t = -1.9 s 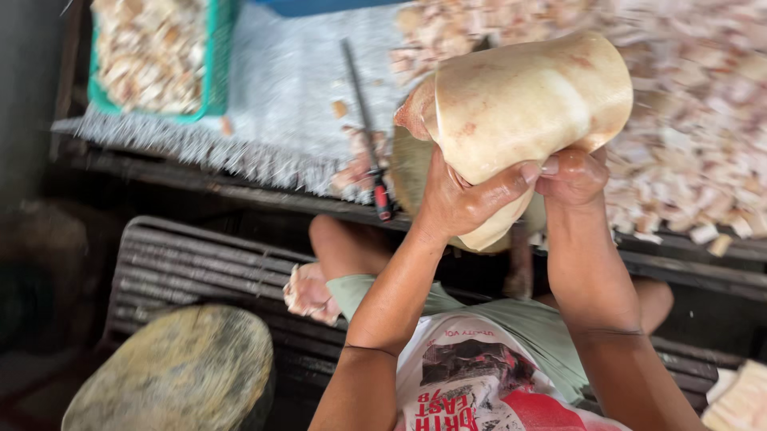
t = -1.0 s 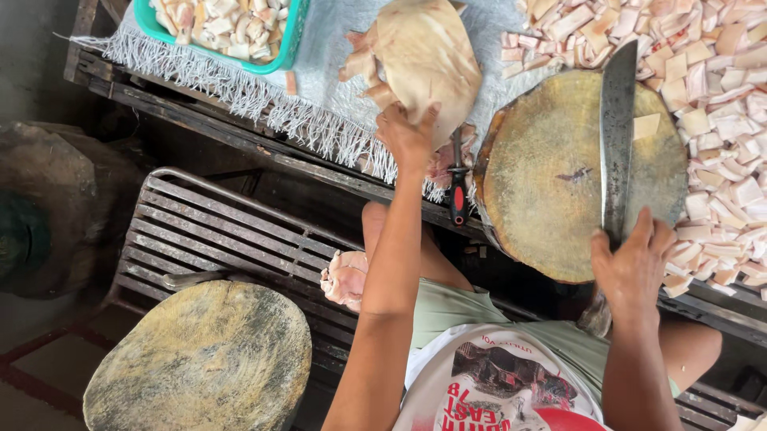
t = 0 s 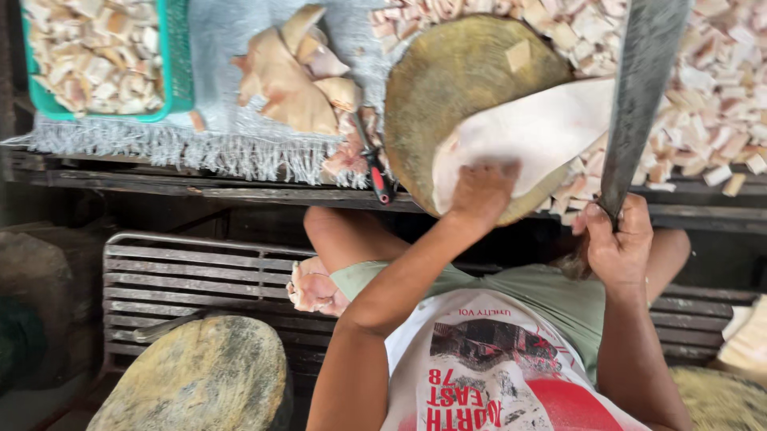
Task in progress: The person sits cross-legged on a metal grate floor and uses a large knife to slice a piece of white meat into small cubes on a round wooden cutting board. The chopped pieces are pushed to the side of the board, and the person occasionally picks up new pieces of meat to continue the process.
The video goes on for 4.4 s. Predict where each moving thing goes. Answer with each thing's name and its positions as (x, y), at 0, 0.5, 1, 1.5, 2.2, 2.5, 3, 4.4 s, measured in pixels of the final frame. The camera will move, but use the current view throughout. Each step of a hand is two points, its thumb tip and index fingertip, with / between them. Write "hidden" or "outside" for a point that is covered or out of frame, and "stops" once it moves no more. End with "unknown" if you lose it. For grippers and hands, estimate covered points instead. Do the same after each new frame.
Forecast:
large machete knife: (635, 114) (558, 165) (736, 188) (537, 201) (744, 192) (529, 182) (581, 181) outside
long white pork skin sheet: (527, 134) (532, 159) (520, 160) (514, 188) (475, 194) (451, 191) (496, 183) (488, 192)
left hand: (501, 186)/(513, 160) (483, 154)/(462, 143) (461, 177)/(447, 174) (467, 193)/(453, 188) (464, 188)/(454, 177) (447, 196)/(431, 178) (485, 169)/(473, 141) (459, 196)/(429, 168)
right hand: (596, 209)/(599, 206) (562, 247)/(576, 226) (670, 269)/(725, 248) (569, 274)/(570, 239) (644, 264)/(688, 245) (579, 278)/(573, 243) (598, 256)/(605, 222) (675, 293)/(739, 293)

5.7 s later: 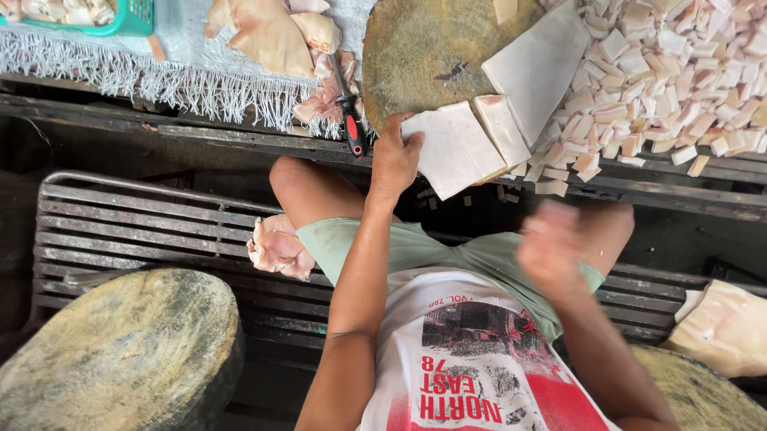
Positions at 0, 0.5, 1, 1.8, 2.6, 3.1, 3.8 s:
large machete knife: hidden (487, 106) (449, 111) (537, 109) (613, 124) (623, 125) (604, 119)
long white pork skin sheet: (453, 147) (453, 140) (436, 137) (466, 140) (485, 150) (490, 150) (486, 163)
left hand: (418, 132)/(407, 111) (434, 116)/(423, 94) (398, 119)/(387, 99) (430, 156)/(470, 100) (443, 157)/(537, 120) (443, 155)/(545, 119) (461, 155)/(492, 141)
right hand: (538, 229)/(549, 214) (522, 210)/(528, 173) (503, 213)/(503, 177) (543, 211)/(560, 175) (580, 211)/(614, 179) (581, 210)/(617, 179) (566, 209)/(599, 177)

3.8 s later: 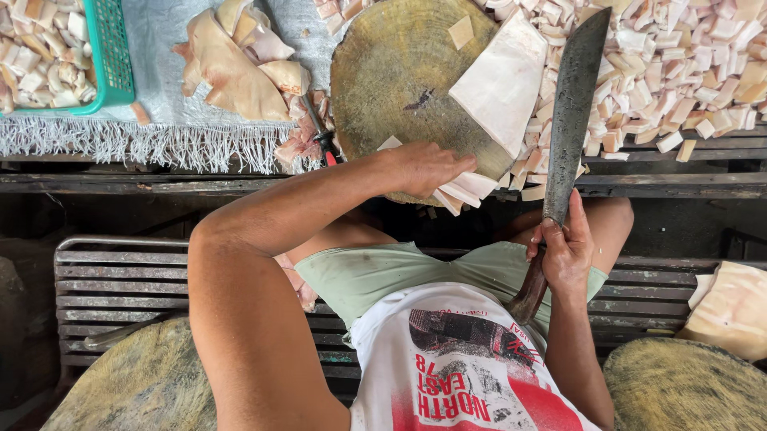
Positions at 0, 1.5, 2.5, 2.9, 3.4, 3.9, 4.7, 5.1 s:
large machete knife: (570, 132) (546, 138) (483, 156) (451, 141) (467, 134) (485, 127) (443, 143) (519, 121)
tapered half slab of pork skin: (501, 81) (450, 162) (428, 182) (445, 169) (445, 173) (441, 169) (436, 171) (457, 170)
left hand: (436, 182)/(464, 166) (431, 171)/(412, 149) (417, 177)/(401, 156) (424, 169)/(402, 150) (422, 170)/(404, 151) (422, 157)/(403, 146) (411, 169)/(377, 145) (448, 166)/(434, 133)
right hand: (547, 223)/(575, 187) (546, 239)/(569, 201) (522, 238)/(524, 204) (505, 242)/(505, 206) (522, 239)/(526, 210) (519, 229)/(525, 195) (503, 241)/(498, 203) (532, 223)/(548, 186)

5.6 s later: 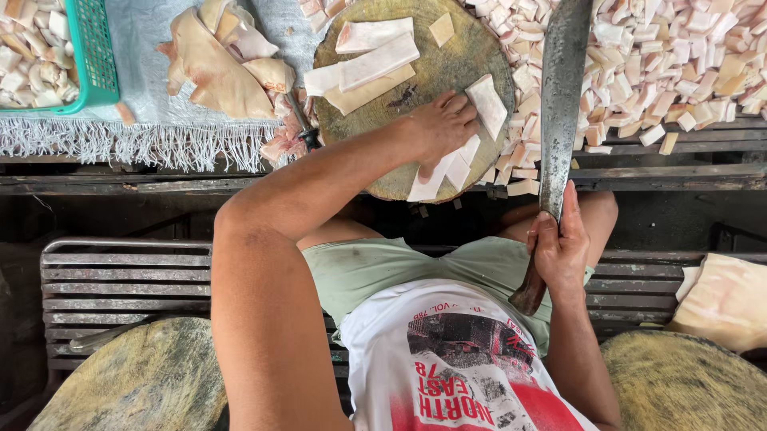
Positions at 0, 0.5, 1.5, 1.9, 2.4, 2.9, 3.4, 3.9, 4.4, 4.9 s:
large machete knife: (560, 120) (538, 115) (555, 122) (493, 116) (487, 136) (470, 147) (473, 170) (502, 121) (533, 112) (491, 124)
short pork skin strip: (487, 105) (487, 105) (492, 129) (467, 147) (460, 152) (451, 157) hidden hidden hidden hidden
white pork skin strip: hidden hidden (375, 63) (375, 63) (375, 63) (375, 63) (382, 62) (390, 64) (453, 165) (441, 167)
left hand: (418, 178)/(473, 124) (443, 172)/(464, 141) (470, 128)/(490, 108) (451, 168)/(449, 144) (446, 173)/(446, 153) (443, 175)/(443, 157) (382, 106)/(358, 73) (391, 94)/(383, 71) (414, 199)/(430, 176) (392, 196)/(406, 179)
right hand: (547, 216)/(569, 180) (527, 214)/(550, 175) (543, 216)/(566, 180) (525, 226)/(531, 186) (525, 238)/(528, 202) (516, 246)/(517, 210) (536, 259)/(532, 220) (538, 219)/(545, 180) (558, 232)/(576, 190) (536, 241)/(543, 200)

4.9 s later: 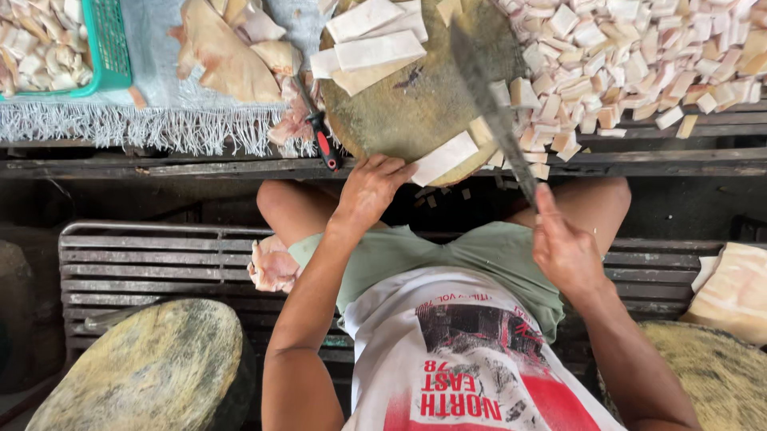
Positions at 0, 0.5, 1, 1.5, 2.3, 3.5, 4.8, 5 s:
large machete knife: (494, 114) (484, 125) (478, 137) (459, 136) (444, 168) (594, 94) (462, 161) (478, 116)
white pork skin strip: (443, 158) (439, 164) (438, 164) (435, 165) (421, 171) hidden hidden hidden
white pork skin strip: (379, 50) (379, 50) (379, 50) (379, 50) (379, 50) (460, 158) (446, 165) (438, 169)
left hand: (396, 188)/(410, 171) (396, 185)/(410, 170) (397, 181)/(414, 166) (402, 180)/(418, 165) (322, 103)/(323, 89) (439, 183)/(439, 157) (433, 186)/(426, 164) (432, 189)/(423, 163)
right hand: (541, 232)/(547, 189) (532, 229)/(533, 188) (526, 238)/(527, 195) (517, 236)/(514, 201) (519, 254)/(512, 223) (592, 212)/(619, 176) (516, 236)/(511, 205) (532, 233)/(536, 201)

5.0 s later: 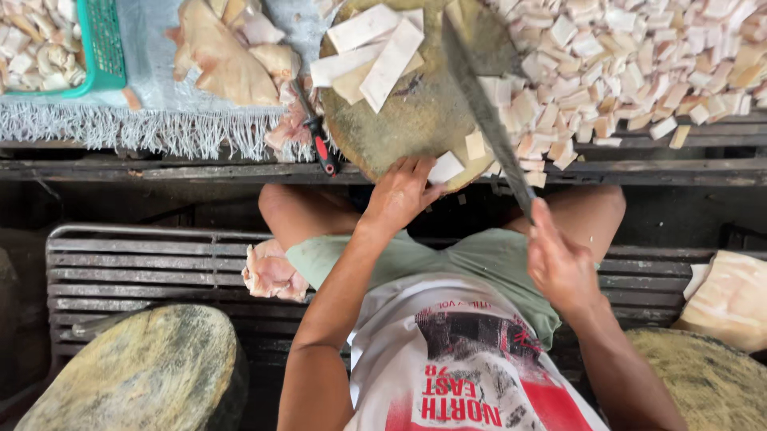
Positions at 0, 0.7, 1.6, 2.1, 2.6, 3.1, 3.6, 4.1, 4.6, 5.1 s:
large machete knife: (489, 117) (460, 158) (510, 110) (476, 133) (470, 151) (465, 144) (493, 126) (490, 140) (459, 174) (502, 117)
white pork skin strip: (392, 63) (392, 63) (457, 142) (463, 165) (455, 171) (453, 164) (454, 162) (449, 165) (441, 177) hidden
tan pork skin strip: (354, 85) (354, 85) (354, 85) (354, 85) (354, 85) (354, 85) (354, 85) (354, 85) (392, 74) (429, 92)
left hand: (438, 189)/(430, 163) (361, 103)/(342, 83) (432, 173)/(435, 136) (433, 205)/(438, 175) (413, 214)/(427, 192) (425, 194)/(439, 176) (426, 191)/(438, 174) (426, 189)/(433, 176) (363, 108)/(353, 75) (400, 124)/(404, 111)
right hand: (537, 237)/(543, 206) (524, 258)/(528, 221) (553, 211)/(559, 172) (530, 239)/(527, 197) (522, 237)/(524, 200) (528, 232)/(528, 195) (529, 235)/(539, 214) (521, 244)/(522, 222) (528, 269)/(526, 233) (551, 217)/(552, 181)

